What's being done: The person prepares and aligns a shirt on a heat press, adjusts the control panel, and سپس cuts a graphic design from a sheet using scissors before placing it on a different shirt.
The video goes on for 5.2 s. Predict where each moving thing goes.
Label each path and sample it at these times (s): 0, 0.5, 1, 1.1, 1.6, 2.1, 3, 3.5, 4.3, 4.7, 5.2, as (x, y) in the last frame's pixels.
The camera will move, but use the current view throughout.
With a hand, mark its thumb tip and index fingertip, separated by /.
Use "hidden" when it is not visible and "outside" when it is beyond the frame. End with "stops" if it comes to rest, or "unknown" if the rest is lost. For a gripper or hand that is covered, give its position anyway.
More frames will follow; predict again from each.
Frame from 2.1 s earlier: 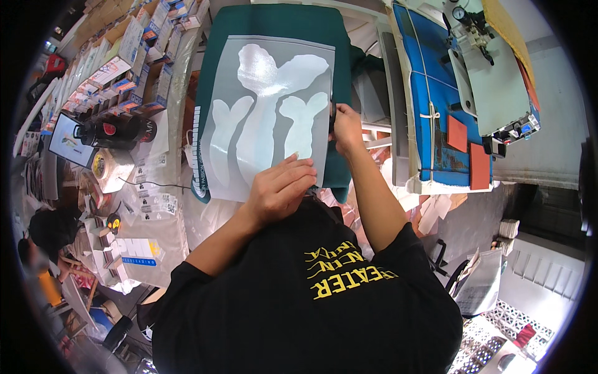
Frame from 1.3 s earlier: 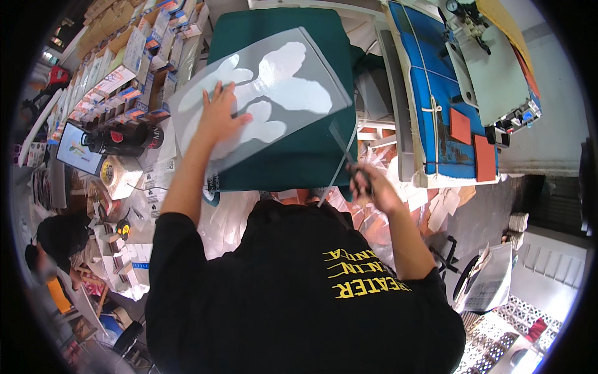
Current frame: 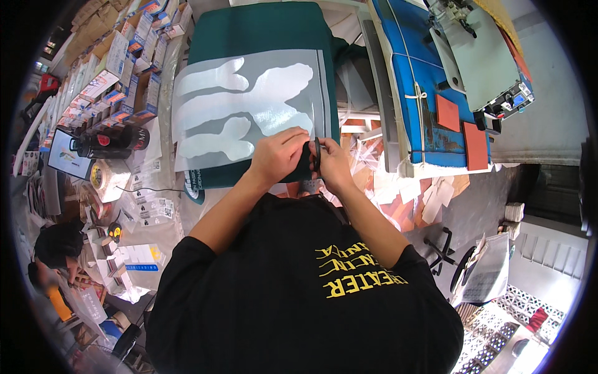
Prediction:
printed transfer film sheet: (250, 108) (244, 121) (244, 123) (244, 122) (241, 123) (227, 80) (229, 95) (230, 102) (229, 124) (229, 134) (209, 112)
black-handled scissors: (316, 150) (318, 136) (322, 128) (321, 128) (337, 109) (330, 162) (299, 172) (294, 143) (300, 81) (350, 64) (363, 65)
left hand: (300, 143)/(306, 137) (304, 149)/(310, 143) (301, 157)/(307, 153) (299, 158)/(305, 154) (265, 139)/(242, 125) (281, 139)/(283, 122) (280, 146)/(287, 139) (275, 158)/(283, 149) (277, 201)/(287, 192) (279, 195)/(285, 187) (147, 179)/(146, 175)
right hand: (310, 145)/(309, 143) (318, 132)/(310, 129) (318, 119)/(316, 124) (317, 119)/(316, 125) (332, 107)/(338, 105) (328, 172)/(326, 164) (293, 172)/(295, 168) (293, 139)/(291, 137) (301, 76)/(296, 77) (346, 63)/(353, 61) (359, 72)/(365, 59)

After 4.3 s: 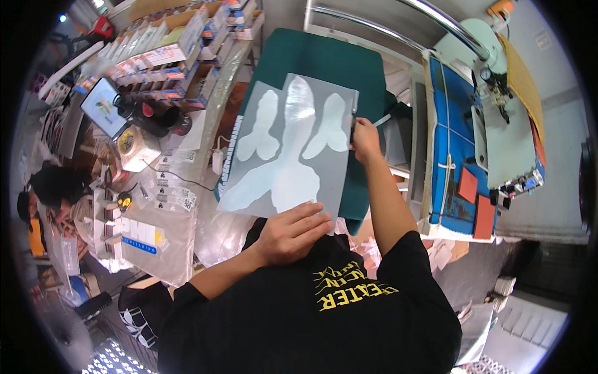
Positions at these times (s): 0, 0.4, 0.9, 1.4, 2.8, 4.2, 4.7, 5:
printed transfer film sheet: (292, 148) (285, 158) (270, 128) (251, 139) (216, 227) (161, 334) (127, 314) (115, 295)
black-handled scissors: (353, 126) (396, 122) (408, 128) (367, 137) (362, 143) stops
left hand: (314, 229)/(327, 223) (315, 224)/(325, 219) (185, 167)/(185, 163) (216, 197)/(214, 195) (175, 293)/(183, 264) outside outside/(131, 367) (105, 352)/(109, 341)
right hand: (353, 121)/(348, 120) (391, 119)/(397, 118) (402, 132)/(410, 121) (375, 151)/(377, 143) (275, 157)/(257, 153) (170, 233)/(164, 228) (143, 230)/(143, 225) (151, 221)/(153, 219)

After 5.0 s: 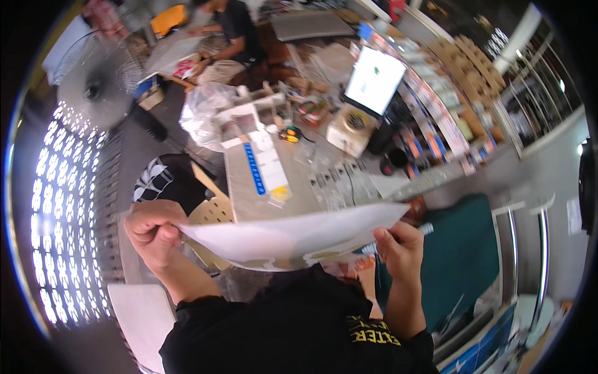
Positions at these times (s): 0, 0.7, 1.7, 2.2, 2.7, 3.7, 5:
printed transfer film sheet: (294, 239) (484, 282) (447, 271) (466, 257) (449, 252) (461, 265) (458, 258)
black-handled scissors: (451, 315) (451, 315) (451, 315) (452, 250) (328, 177) (366, 204) (366, 204)
left hand: (169, 240)/(180, 225) (468, 274)/(474, 254) (452, 206)/(459, 205) (444, 256)/(444, 251) (322, 188)/(324, 175) (436, 258)/(448, 246) (440, 235)/(447, 225)
right hand: (376, 234)/(374, 231) (500, 339)/(499, 330) (444, 330)/(445, 329) (440, 297)/(446, 291) (471, 282)/(481, 279) (430, 302)/(444, 302) (433, 292)/(445, 290)

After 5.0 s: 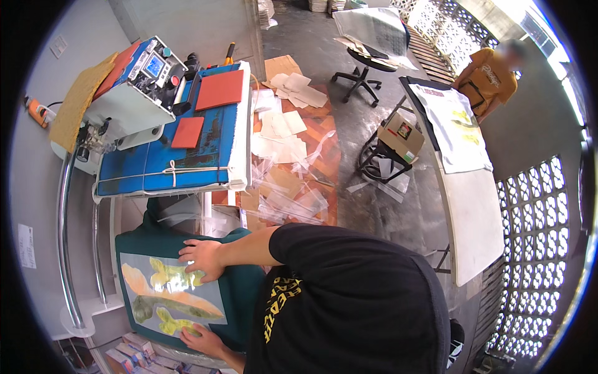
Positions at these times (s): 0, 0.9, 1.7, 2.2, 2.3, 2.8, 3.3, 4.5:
left hand: (192, 326)/(183, 329) (199, 324)/(188, 330) (227, 342)/(224, 343) (220, 330)/(206, 335) (221, 331)/(207, 336) (220, 331)/(206, 337) (220, 334)/(209, 340) (218, 334)/(209, 335)
right hand: (205, 282)/(189, 272) (207, 272)/(190, 264) (209, 265)/(193, 260) stops

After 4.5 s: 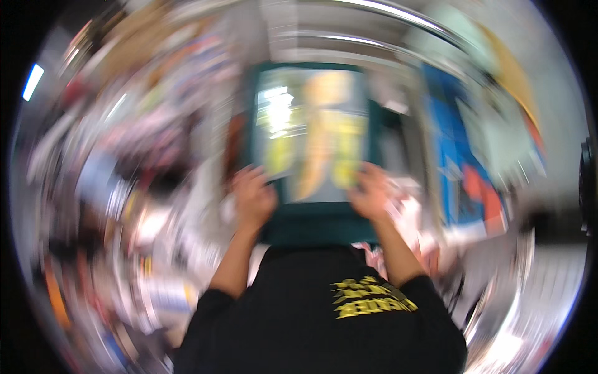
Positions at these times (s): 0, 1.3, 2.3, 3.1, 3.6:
left hand: (267, 187)/(266, 176) (413, 328)/(414, 328) outside outside unknown
right hand: (353, 188)/(357, 174) outside outside outside unknown

